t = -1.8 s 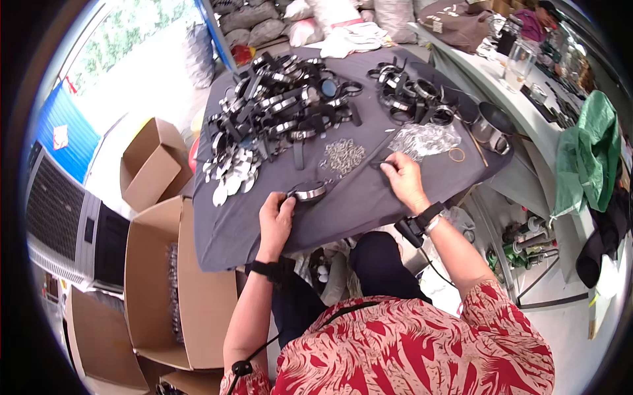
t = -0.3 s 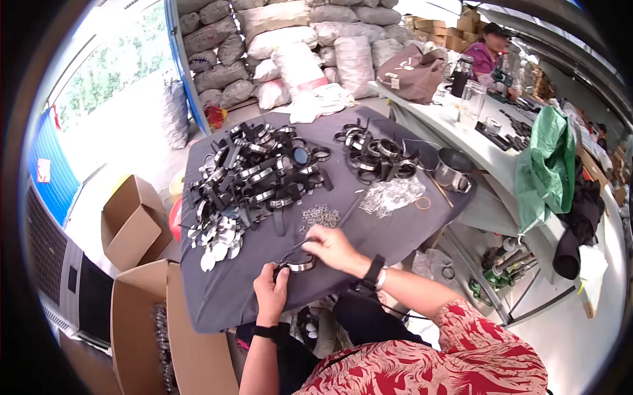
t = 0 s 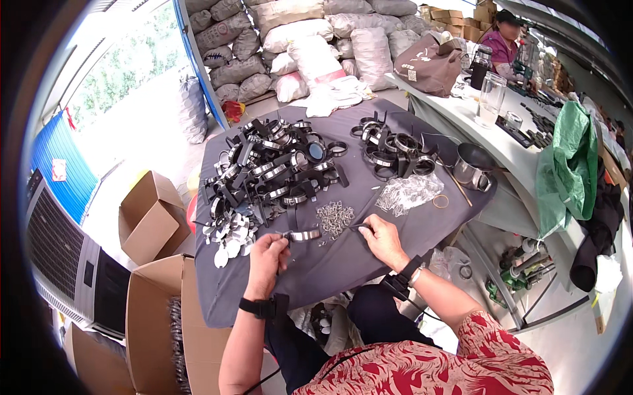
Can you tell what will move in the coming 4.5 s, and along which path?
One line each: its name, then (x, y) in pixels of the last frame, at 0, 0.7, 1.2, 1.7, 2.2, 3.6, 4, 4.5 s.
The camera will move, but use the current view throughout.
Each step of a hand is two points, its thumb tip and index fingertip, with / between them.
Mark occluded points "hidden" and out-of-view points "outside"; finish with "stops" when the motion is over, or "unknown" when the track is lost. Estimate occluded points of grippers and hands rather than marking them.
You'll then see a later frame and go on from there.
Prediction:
black and silver ring frame with handle: (303, 235) (277, 132) hidden hidden hidden hidden hidden hidden
black and silver ring frame with handle: hidden hidden hidden hidden hidden (314, 190) (266, 243) (237, 270)
small flat black tool: (360, 227) (362, 227) (356, 230) (375, 228) stops
left hand: (283, 238)/(286, 239) (277, 130)/(273, 127) (286, 260)/(288, 264) (298, 273)/(298, 273) (298, 278)/(298, 274) (294, 263)/(289, 248) (271, 279)/(255, 265) (246, 286)/(232, 285)
right hand: (362, 230)/(368, 226) (363, 231)/(369, 229) (364, 226)/(368, 225) (373, 196)/(380, 192) (360, 120)/(361, 119) (303, 184)/(303, 180) (255, 245)/(255, 247) (259, 237)/(254, 231)

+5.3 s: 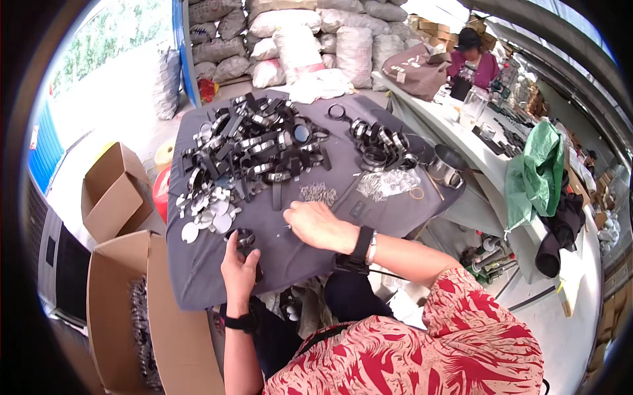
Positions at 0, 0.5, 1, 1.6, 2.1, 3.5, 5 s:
black and silver ring frame with handle: (244, 240) (266, 227) (267, 228) (256, 227) (257, 230) (269, 237) (265, 225)
round mirror disc: (246, 206) (266, 209) (260, 216) (254, 224) (255, 225) (267, 234) (264, 223)
left hand: (255, 253)/(235, 232) (275, 238)/(251, 219) (276, 234)/(261, 216) (264, 238)/(263, 225) (259, 235)/(261, 230) (267, 246)/(267, 239) (266, 232)/(267, 227)
right hand: (293, 223)/(295, 221) (279, 211)/(282, 207) (274, 229)/(274, 223) (269, 238)/(265, 230) (270, 230)/(270, 224) (562, 225)/(544, 171) (294, 222)/(293, 221)

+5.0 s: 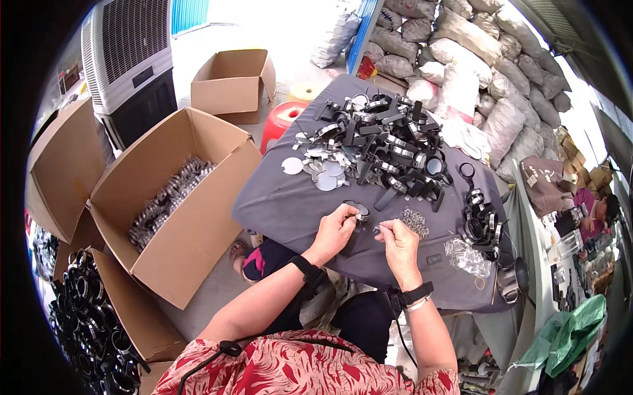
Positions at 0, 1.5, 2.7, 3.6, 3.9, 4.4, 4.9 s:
small metal spring clip: (377, 230) hidden hidden (361, 217) (358, 220) hidden hidden
left hand: (354, 218)/(357, 214) (346, 218)/(349, 215) (353, 219)/(355, 215) (354, 218)/(356, 214) (354, 217)/(359, 214) (362, 218)/(365, 216) (343, 215)/(341, 216)
right hand: (383, 228)/(383, 227) (446, 251)/(445, 252) (387, 234)/(390, 232) (366, 218)/(367, 216) (363, 220)/(365, 216) (367, 225)/(371, 215) (349, 222)/(357, 219)

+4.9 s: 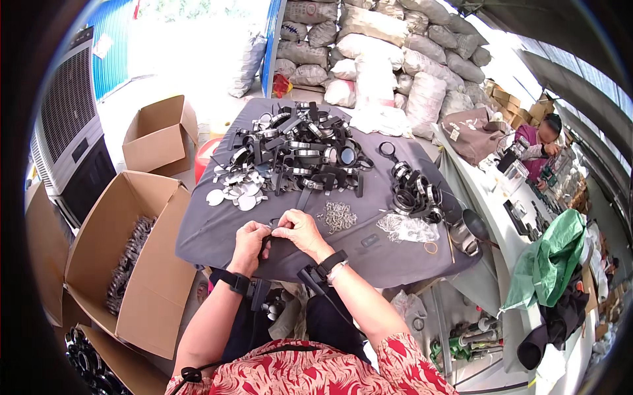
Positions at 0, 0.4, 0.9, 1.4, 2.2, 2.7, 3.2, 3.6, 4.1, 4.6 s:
black and silver ring frame with handle: (272, 229) (270, 230) (284, 236) stops
small flat black tool: (369, 241) (369, 241) (369, 241) (354, 237) (277, 236) (271, 232) (349, 236) (300, 241) (274, 231) (328, 231)
left hand: (267, 228)/(266, 230) (266, 233)/(263, 233) (274, 236)/(272, 236) (280, 237)/(277, 236) (281, 245)/(275, 237) (282, 245)/(271, 239) (282, 239)/(274, 233) (275, 234)/(273, 235) (278, 244)/(270, 240) (275, 232)/(272, 234)
right hand: (274, 233)/(281, 228) (271, 237)/(281, 231) (361, 239)/(373, 230) (359, 235)/(361, 229) (292, 241)/(290, 231) (285, 235)/(284, 230) (354, 239)/(358, 241) (307, 243)/(309, 238) (282, 237)/(282, 233) (337, 234)/(341, 235)

